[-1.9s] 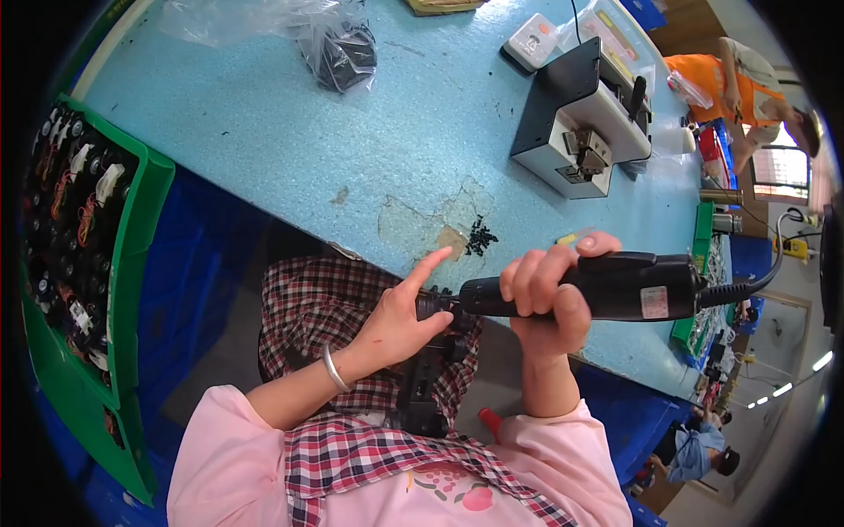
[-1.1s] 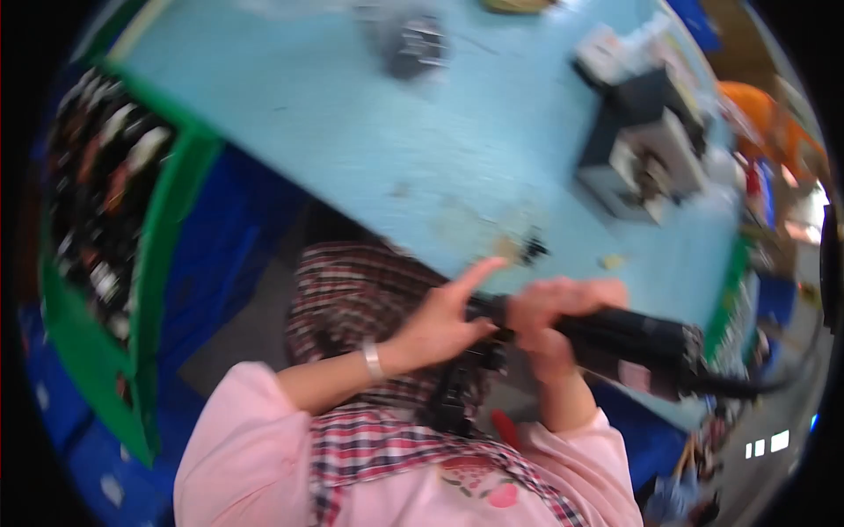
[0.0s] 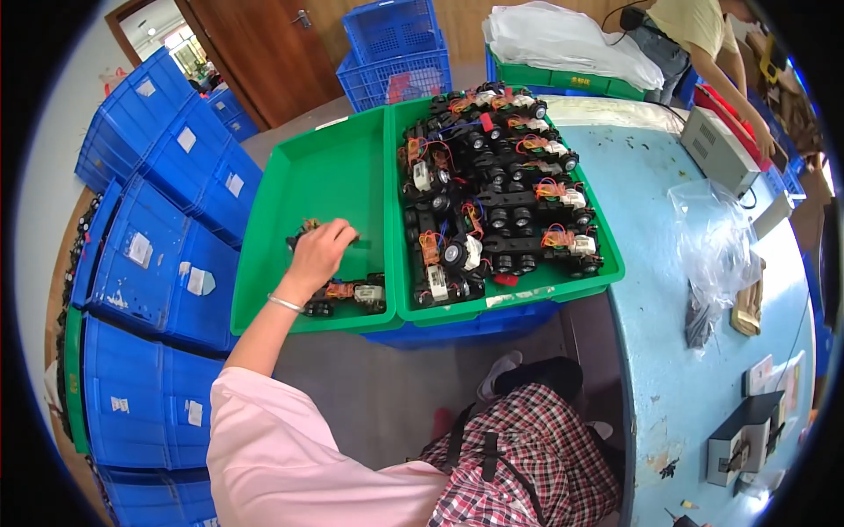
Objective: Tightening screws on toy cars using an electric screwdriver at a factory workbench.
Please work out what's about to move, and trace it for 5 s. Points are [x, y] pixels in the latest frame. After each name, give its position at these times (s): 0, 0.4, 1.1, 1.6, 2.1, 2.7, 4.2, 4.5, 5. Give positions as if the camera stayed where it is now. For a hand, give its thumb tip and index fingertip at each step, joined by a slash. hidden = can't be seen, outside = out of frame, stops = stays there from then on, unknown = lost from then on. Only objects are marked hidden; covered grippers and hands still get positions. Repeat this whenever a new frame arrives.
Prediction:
black toy truck chassis: [320, 241] [340, 247] [310, 242] [313, 172] [312, 208] [314, 278] [402, 287] stops
left hand: [339, 240]/[344, 232] [354, 211]/[341, 203] [316, 217]/[291, 216] [308, 167]/[306, 163] [313, 198]/[306, 179] [303, 295]/[328, 266] [399, 97]/[400, 73] [466, 148]/[467, 115] [456, 144]/[486, 134]

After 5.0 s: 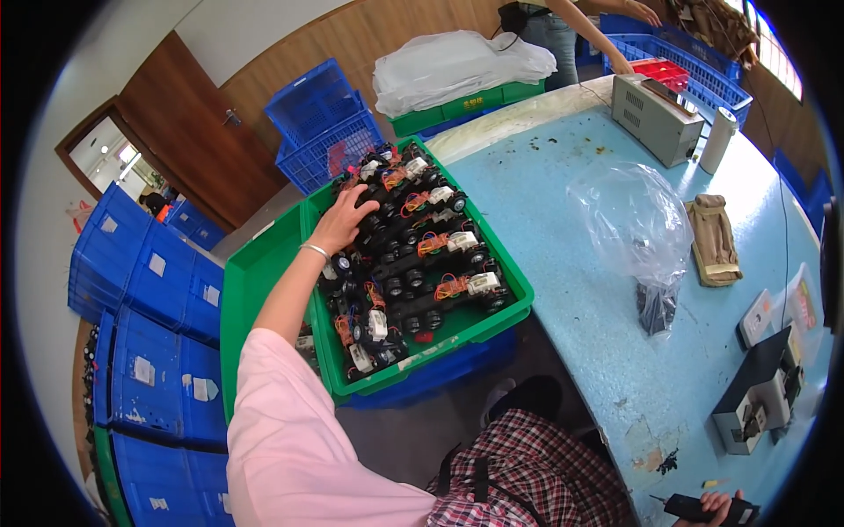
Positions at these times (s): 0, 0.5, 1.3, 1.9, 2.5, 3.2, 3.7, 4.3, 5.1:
black electric screwdriver: [709, 510] [712, 517] hidden hidden [728, 490] hidden hidden hidden [750, 451]
black toy truck chassis: [369, 204] [359, 126] outside outside stops
left hand: [353, 225]/[373, 206] [311, 108]/[312, 93] [613, 504]/[622, 499] [619, 505]/[644, 473] [624, 504]/[646, 475] [617, 502]/[636, 478] [619, 504]/[637, 481] [621, 502]/[638, 481] [616, 505]/[633, 492]

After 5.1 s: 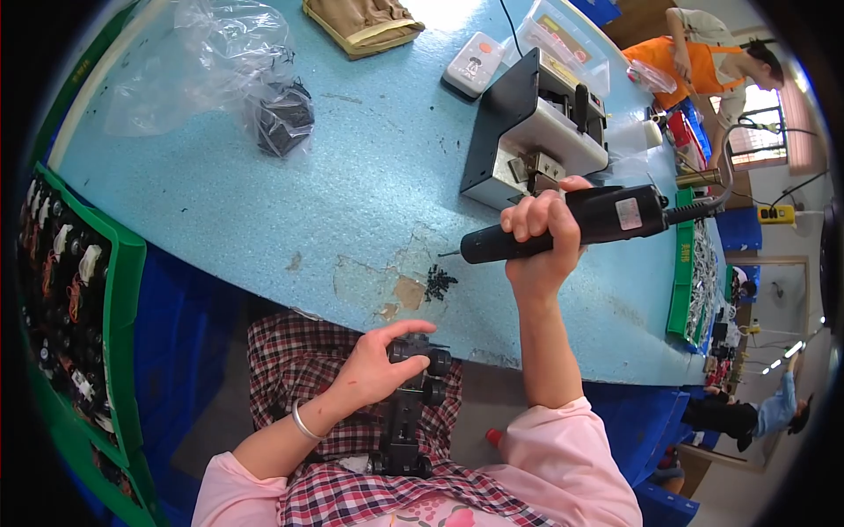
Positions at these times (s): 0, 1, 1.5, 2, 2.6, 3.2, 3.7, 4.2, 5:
black electric screwdriver: [567, 224] [556, 297] [559, 303] [550, 307] [555, 307] [546, 320] [528, 341] [599, 261] [572, 280]
left hand: [421, 364]/[430, 335] [420, 346]/[426, 335] [421, 344]/[428, 338] [421, 346]/[426, 339] [419, 346]/[428, 340] [423, 364]/[430, 330] [428, 360]/[433, 329] [427, 368]/[428, 339] [417, 347]/[422, 333]
right hand: [558, 203]/[564, 179] [572, 286]/[568, 249] [567, 297]/[568, 256] [556, 307]/[556, 259] [567, 305]/[566, 261] [531, 329]/[542, 281] [485, 360]/[508, 318] [564, 253]/[581, 217] [558, 269]/[568, 232]

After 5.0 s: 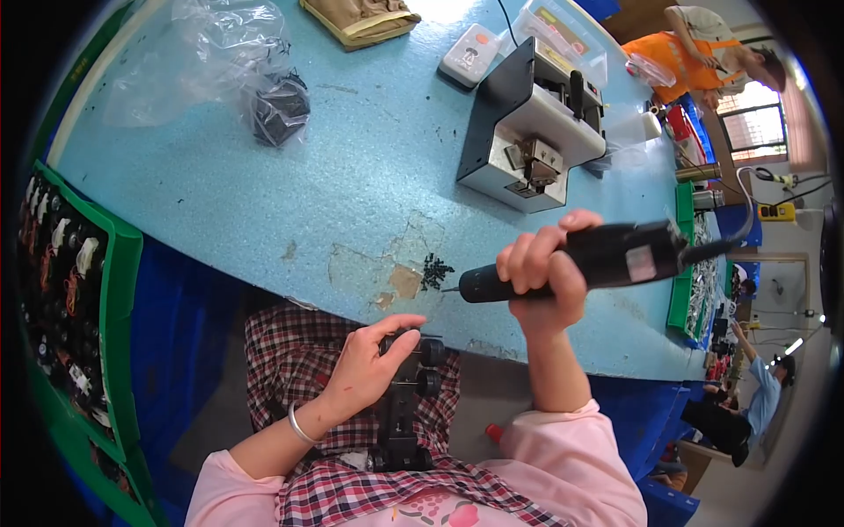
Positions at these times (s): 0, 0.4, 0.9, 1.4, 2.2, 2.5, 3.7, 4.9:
black electric screwdriver: [574, 265] [556, 273] [575, 271] [578, 269] [559, 286] [555, 289] [541, 304] [509, 322]
left hand: [414, 337]/[420, 322] [412, 340]/[413, 292] [419, 337]/[416, 293] [419, 330]/[417, 290] [415, 330]/[422, 312] [414, 329]/[423, 315] [421, 355]/[417, 300] [420, 343]/[414, 292]
right hand: [558, 254]/[569, 216] [542, 260]/[556, 227] [576, 257]/[586, 221] [575, 253]/[587, 217] [574, 270]/[574, 231] unknown

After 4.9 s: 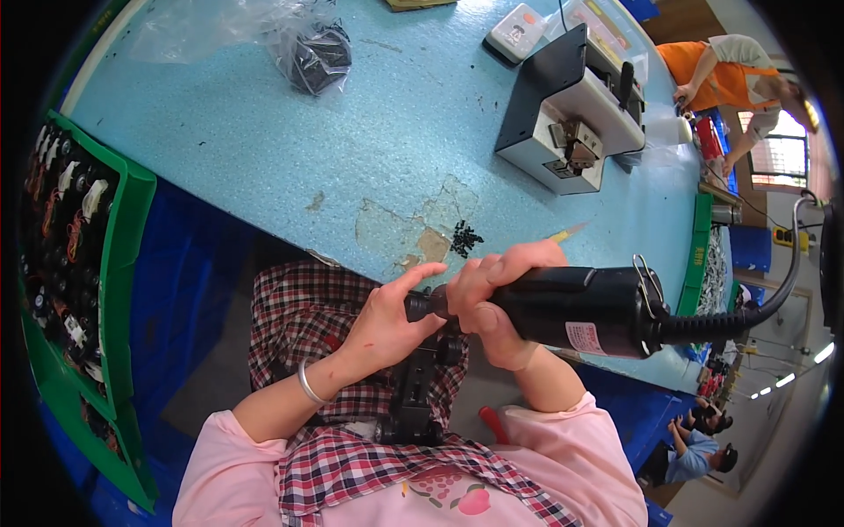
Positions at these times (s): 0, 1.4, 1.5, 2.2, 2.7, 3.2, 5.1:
black electric screwdriver: [551, 306] hidden hidden [610, 293] [612, 304] [599, 309] [706, 293]
black toy truck chassis: [418, 370] [65, 384] [66, 378] [72, 386] hidden hidden hidden
black toy truck chassis: hidden [57, 275] [57, 275] [47, 293] hidden [200, 117] [200, 117]
left hand: [442, 318]/[442, 265] [67, 389]/[59, 382] [63, 366]/[61, 363] [37, 313]/[35, 288] unknown
right hand: [465, 314]/[504, 274] [659, 247]/[649, 258] [658, 249]/[649, 260] [642, 277]/[628, 282] [642, 289]/[635, 290] [659, 311]/[654, 307] [722, 279]/[721, 262]

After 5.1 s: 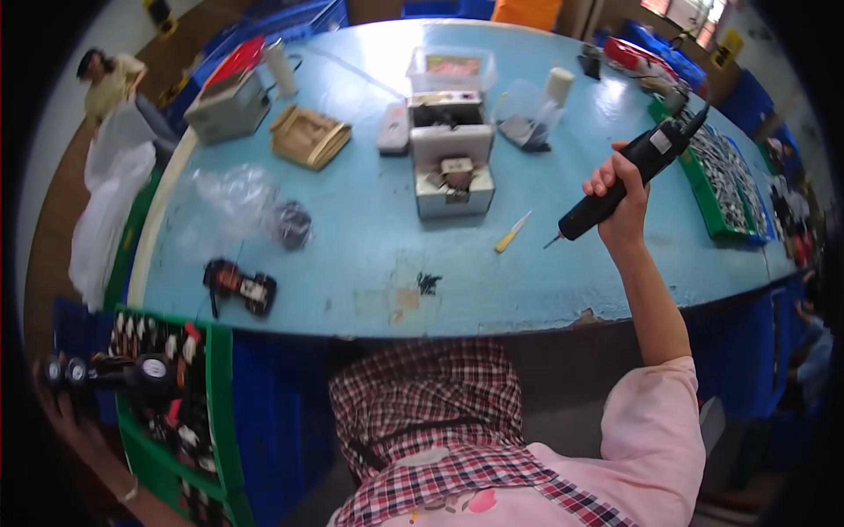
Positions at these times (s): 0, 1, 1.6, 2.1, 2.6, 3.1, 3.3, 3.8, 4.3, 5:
black electric screwdriver: [622, 179] [455, 193] [468, 199] [452, 274] [445, 284] [440, 285] [438, 285] [426, 289] [472, 218] [454, 217]
black toy truck chassis: [112, 374] [432, 391] stops
right hand: [619, 156]/[614, 145] [434, 191]/[436, 178] [449, 190]/[447, 174] [444, 286]/[443, 253] [434, 299]/[436, 265] unknown

